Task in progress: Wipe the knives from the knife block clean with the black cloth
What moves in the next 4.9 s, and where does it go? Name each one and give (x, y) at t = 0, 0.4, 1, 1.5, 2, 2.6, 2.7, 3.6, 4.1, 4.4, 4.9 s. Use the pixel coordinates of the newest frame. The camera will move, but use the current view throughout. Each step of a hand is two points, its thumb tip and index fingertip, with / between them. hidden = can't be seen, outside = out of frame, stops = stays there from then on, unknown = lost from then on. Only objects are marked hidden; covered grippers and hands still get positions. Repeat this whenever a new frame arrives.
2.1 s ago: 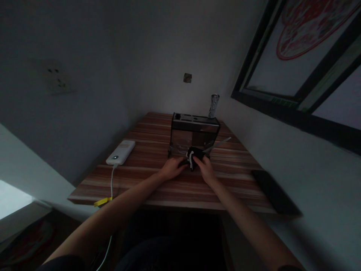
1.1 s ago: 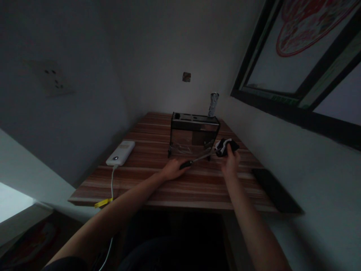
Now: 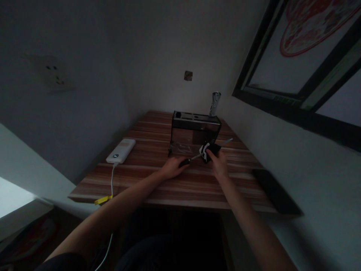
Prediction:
black cloth with white trim: (209, 151) (197, 156) (197, 155) (207, 152) (230, 146) (228, 148) (223, 148) (195, 158) (196, 157) (200, 155) (220, 149)
honing steel with black handle: (199, 155) (207, 151) (207, 150) (199, 155) (203, 156) (203, 156) (203, 155) (207, 152) (207, 152) (211, 149) (204, 154)
right hand: (207, 150)/(209, 146) (192, 159)/(194, 153) (193, 158)/(195, 152) (205, 151)/(206, 147) (231, 145)/(232, 143) (229, 146)/(230, 143) (224, 146)/(226, 143) (192, 160)/(193, 156) (193, 159)/(194, 155) (199, 155)/(199, 152) (219, 147)/(220, 144)

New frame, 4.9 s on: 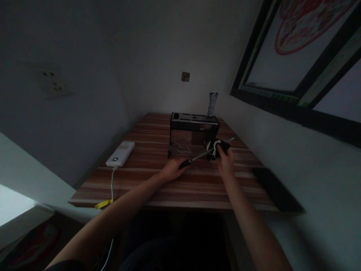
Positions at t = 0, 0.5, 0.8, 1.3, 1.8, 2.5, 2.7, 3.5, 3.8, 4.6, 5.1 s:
black cloth with white trim: (219, 148) (231, 146) (229, 146) (208, 152) (196, 159) (200, 156) (206, 153) (233, 146) (231, 146) (196, 158) (196, 158)
honing steel with black handle: (203, 154) (204, 157) (203, 156) (200, 156) (206, 153) (209, 150) (199, 156) (204, 158) (203, 157) (207, 151) (207, 152)
right hand: (218, 146)/(219, 144) (235, 144)/(235, 142) (231, 144)/(231, 142) (207, 151)/(207, 148) (192, 162)/(193, 157) (198, 156)/(198, 153) (205, 152)/(205, 149) (235, 144)/(236, 143) (233, 144)/(234, 142) (192, 160)/(194, 156) (193, 160)/(193, 156)

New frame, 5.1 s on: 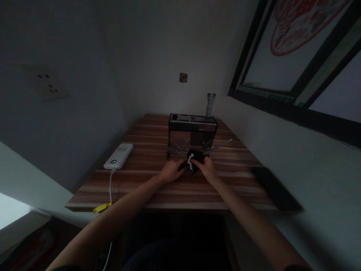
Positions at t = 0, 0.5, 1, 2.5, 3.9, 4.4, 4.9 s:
black cloth with white trim: (195, 159) (219, 149) (232, 146) (201, 154) (235, 148) (232, 149) (220, 149)
honing steel with black handle: (206, 152) (202, 155) (203, 158) (194, 159) (204, 160) (203, 159) (217, 161)
right hand: (192, 160)/(192, 157) (220, 146)/(220, 143) (235, 144)/(235, 143) (200, 154)/(199, 151) (239, 146)/(239, 146) (234, 146)/(235, 147) (221, 148)/(221, 144)

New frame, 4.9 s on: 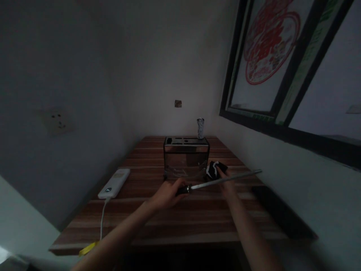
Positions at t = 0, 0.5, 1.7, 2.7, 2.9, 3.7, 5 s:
black cloth with white trim: (215, 169) (210, 170) (191, 185) stops
honing steel with black handle: (212, 183) (193, 154) (184, 113) (184, 118) (186, 121) (187, 136) (187, 142)
left hand: (185, 195)/(187, 185) (161, 155)/(166, 152) (185, 87)/(186, 84) (180, 101)/(180, 97) (182, 105)/(182, 102) (185, 135)/(184, 131) (187, 136)/(188, 136)
right hand: (216, 167)/(216, 163) (211, 169)/(211, 165) (190, 181)/(191, 177) (189, 182)/(190, 178) stops

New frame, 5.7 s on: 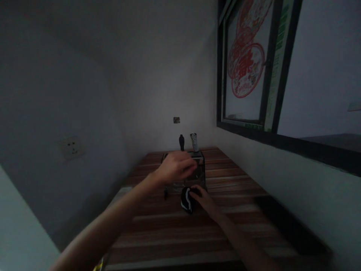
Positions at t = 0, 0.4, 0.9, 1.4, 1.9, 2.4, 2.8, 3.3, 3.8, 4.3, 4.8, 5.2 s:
black cloth with white trim: (189, 199) (192, 202) (191, 206) (189, 209) (186, 198) (182, 199) (183, 200) (182, 199) (183, 201) stops
steel cleaver with patterned silver handle: (195, 145) (195, 145) (195, 145) (195, 145) (195, 145) (195, 145) (195, 145) (196, 147) (196, 149) (196, 150) (191, 130) (205, 102)
left hand: (193, 168)/(192, 169) (177, 190)/(178, 195) (187, 201)/(185, 193) (188, 209)/(188, 199) (182, 196)/(185, 189) (181, 195)/(182, 191) (180, 194)/(182, 190) (181, 195)/(183, 192) stops
right hand: (190, 192)/(190, 190) (194, 191)/(193, 192) (197, 206)/(189, 194) (193, 210)/(184, 197) (190, 198)/(188, 186) (196, 168)/(193, 168) (193, 150)/(192, 151) (193, 149)/(194, 151) (193, 150)/(194, 151) (194, 147)/(195, 149) (192, 116)/(193, 123) (214, 96)/(221, 95)

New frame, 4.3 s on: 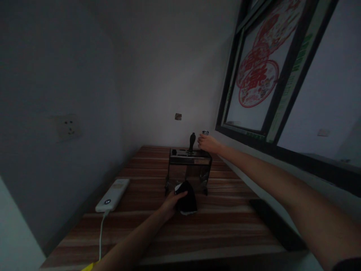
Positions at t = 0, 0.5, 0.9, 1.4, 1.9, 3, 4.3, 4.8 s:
black cloth with white trim: (186, 198) (187, 198) (187, 199) (186, 201) (192, 215) (186, 158) (188, 159) (196, 194)
steel cleaver with patterned silver handle: (203, 149) (204, 128) (225, 104) (236, 138) (200, 171) (192, 184) (192, 183) hidden
left hand: (187, 192)/(186, 188) (188, 193)/(187, 189) (188, 193)/(188, 190) (188, 193)/(188, 191) (193, 215)/(193, 201) (188, 168)/(197, 157) (193, 171)/(200, 159) (202, 206)/(209, 192)
right hand: (201, 146)/(202, 148) (208, 115)/(208, 122) (238, 100)/(244, 100) (231, 164)/(226, 170) (200, 193)/(201, 196) (194, 197)/(197, 204) (194, 197)/(196, 202) unknown

